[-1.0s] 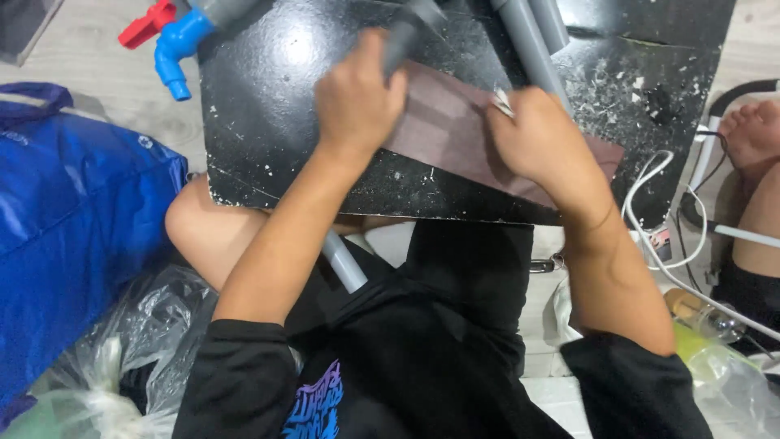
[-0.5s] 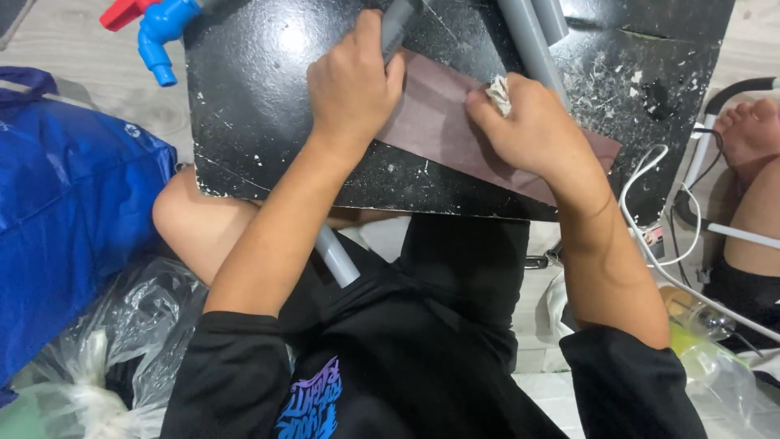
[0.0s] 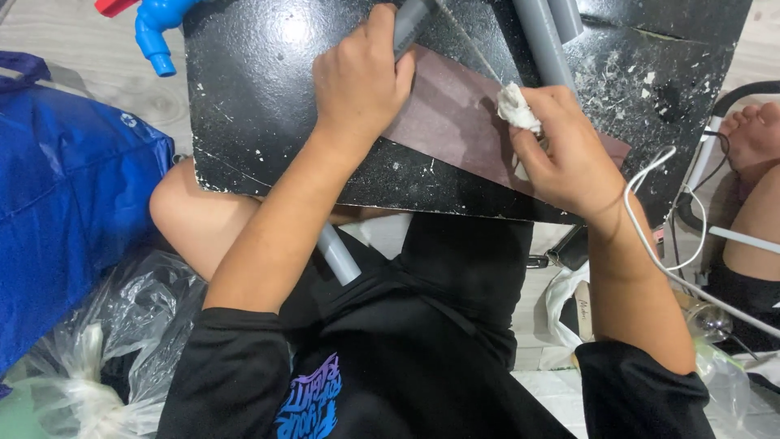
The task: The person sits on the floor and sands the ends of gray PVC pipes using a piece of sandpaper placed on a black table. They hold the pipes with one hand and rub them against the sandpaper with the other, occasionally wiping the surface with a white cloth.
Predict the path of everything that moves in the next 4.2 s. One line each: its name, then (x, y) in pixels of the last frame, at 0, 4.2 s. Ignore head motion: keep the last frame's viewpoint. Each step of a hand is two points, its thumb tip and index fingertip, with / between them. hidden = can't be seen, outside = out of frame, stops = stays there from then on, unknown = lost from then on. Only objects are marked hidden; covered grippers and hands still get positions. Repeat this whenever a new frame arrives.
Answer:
short gray PVC pipe: (406, 24) (416, 49)
crumpled white cloth: (517, 110) (494, 125)
metal saw blade: (469, 43) (482, 71)
left hand: (400, 46)/(384, 9) (427, 44)/(404, 24)
right hand: (520, 135)/(508, 99) (496, 124)/(522, 129)

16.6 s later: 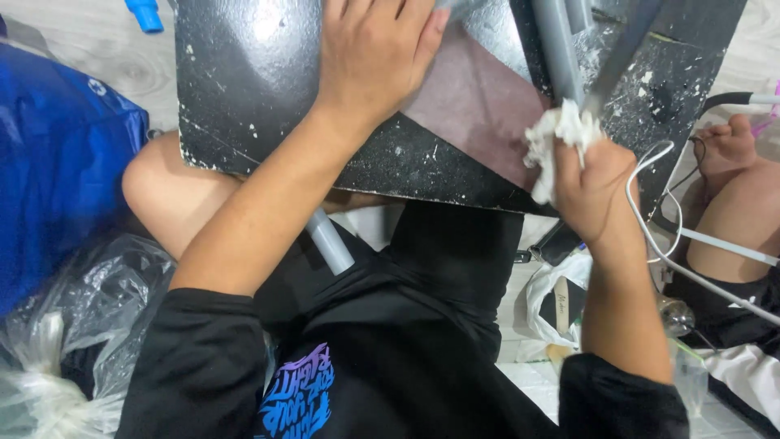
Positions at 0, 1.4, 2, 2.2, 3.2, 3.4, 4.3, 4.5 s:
short gray PVC pipe: hidden (449, 40) (518, 61) (550, 35) (524, 117) (561, 89) (531, 102) (546, 99)
crumpled white cloth: (558, 140) outside stops
right hand: (565, 147)/(566, 154) outside (502, 66)/(498, 20) (522, 84)/(532, 32) (525, 135)/(502, 108) (551, 128)/(532, 96) (522, 127)/(493, 98) (525, 132)/(504, 110)

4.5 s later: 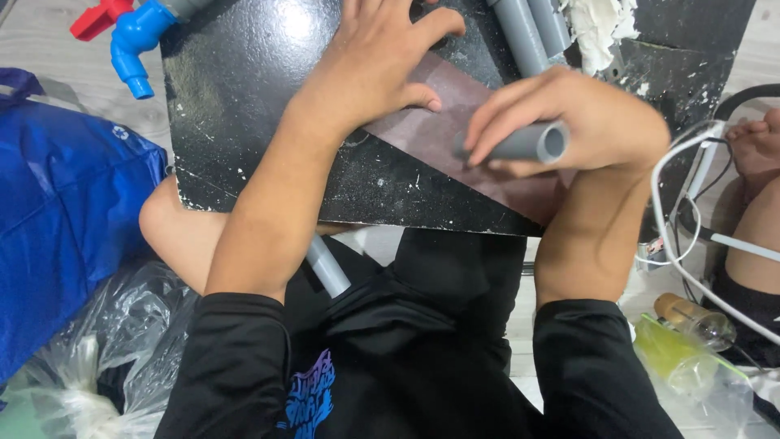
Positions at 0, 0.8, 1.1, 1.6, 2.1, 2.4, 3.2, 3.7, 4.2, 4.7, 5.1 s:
short gray PVC pipe: (522, 143) (505, 148) (513, 178) (527, 130) (519, 160) (514, 147) (530, 134) (531, 139) (517, 144) (540, 134) (520, 153)
right hand: (504, 174)/(479, 156) (501, 174)/(470, 164) (506, 188)/(472, 182) (509, 164)/(480, 148) (498, 175)/(465, 163) (507, 162)/(465, 149) (506, 163)/(478, 152) (507, 167)/(481, 154) (502, 170)/(474, 162) (514, 163)/(488, 153) (494, 172)/(475, 166)

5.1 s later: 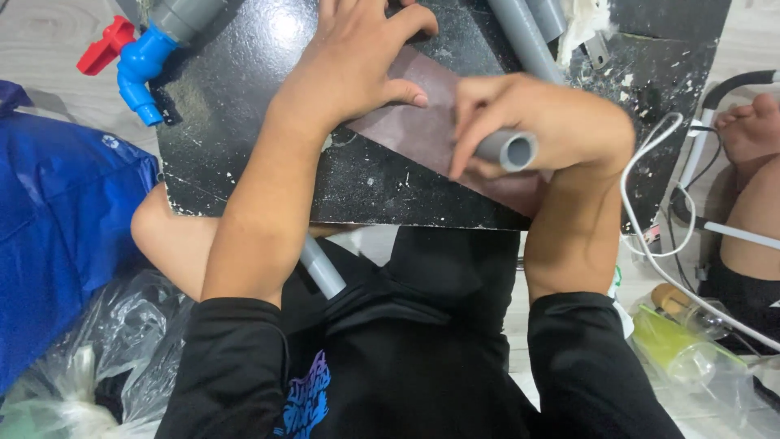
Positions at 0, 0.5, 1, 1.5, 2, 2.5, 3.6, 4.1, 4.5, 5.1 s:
short gray PVC pipe: (506, 149) (518, 117) (515, 148) (505, 134) (518, 125) (487, 150) (488, 137) (521, 111) (534, 126) (516, 107)
right hand: (482, 168)/(462, 163) (492, 154)/(470, 142) (486, 167)/(467, 165) (488, 161)/(463, 155) (492, 154)/(473, 146) (475, 169)/(455, 162) (479, 166)/(463, 161) (498, 142)/(479, 133) (503, 154)/(487, 148) (484, 142)/(470, 130)

